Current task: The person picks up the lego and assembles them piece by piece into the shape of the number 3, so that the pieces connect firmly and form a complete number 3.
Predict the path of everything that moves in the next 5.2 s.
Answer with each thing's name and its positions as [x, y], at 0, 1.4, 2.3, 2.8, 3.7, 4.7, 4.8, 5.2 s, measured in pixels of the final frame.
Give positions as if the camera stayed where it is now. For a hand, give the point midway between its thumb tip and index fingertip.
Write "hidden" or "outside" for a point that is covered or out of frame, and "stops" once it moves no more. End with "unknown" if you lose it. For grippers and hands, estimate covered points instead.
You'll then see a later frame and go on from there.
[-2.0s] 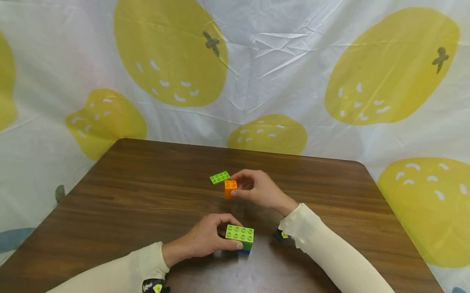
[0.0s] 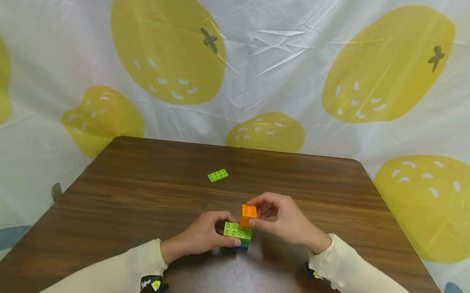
orange square lego brick: [248, 215] [246, 225] stops
right hand: [250, 210] [248, 222] [249, 224] [249, 226] [249, 227] [247, 222] [247, 218] [245, 200]

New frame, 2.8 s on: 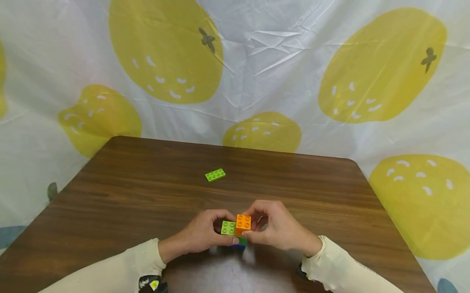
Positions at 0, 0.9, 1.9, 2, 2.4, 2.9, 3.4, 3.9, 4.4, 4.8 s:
right hand: [246, 225] [246, 226] [244, 221] [244, 217] [242, 199] [237, 189] [232, 180] [227, 169] [224, 164] [223, 162]

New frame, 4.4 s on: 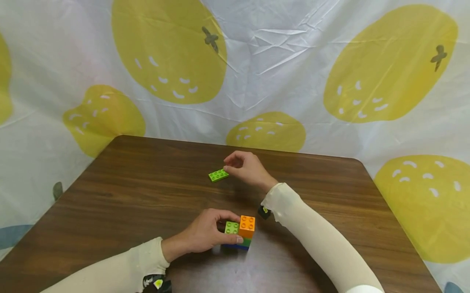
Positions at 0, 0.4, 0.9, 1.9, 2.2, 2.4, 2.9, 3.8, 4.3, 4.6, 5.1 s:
flat lime green lego plate: [218, 175] [218, 175] [218, 175] [218, 175] [220, 175] [220, 175] [221, 176] [222, 174] [222, 174] [223, 176] [226, 180]
right hand: [228, 165] [226, 163] [225, 165] [224, 173] [225, 174] [225, 175] [227, 174] [228, 173] [229, 174] [230, 176] [233, 180]

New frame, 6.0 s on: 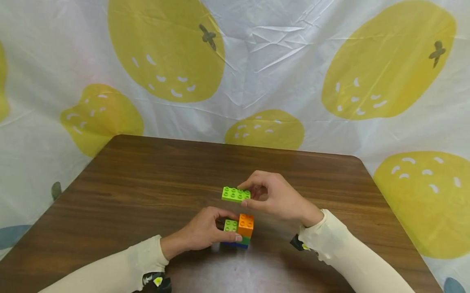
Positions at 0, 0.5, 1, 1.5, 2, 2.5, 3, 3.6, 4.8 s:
flat lime green lego plate: [236, 195] [239, 205] [239, 216] stops
right hand: [242, 195] [245, 205] [245, 214] [245, 217] [245, 216] [245, 217] [245, 218] [245, 218] [248, 223]

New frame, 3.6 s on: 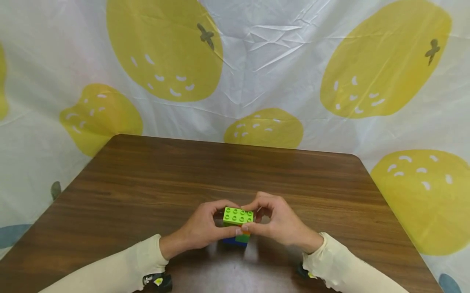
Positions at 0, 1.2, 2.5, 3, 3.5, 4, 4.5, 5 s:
orange square lego brick: [244, 230] [245, 228] [244, 225] [245, 216] [247, 206] [248, 201] stops
flat lime green lego plate: [238, 216] [238, 216] [239, 212] [240, 203] [242, 194] stops
blue, green and lime lego stack: [238, 238] [238, 237] [238, 234] [239, 231] [242, 227] stops
left hand: [245, 216] [242, 219] [233, 218] [233, 213] [235, 209] [235, 205] stops
right hand: [244, 216] [247, 221] [250, 221] [250, 214] [254, 204] stops

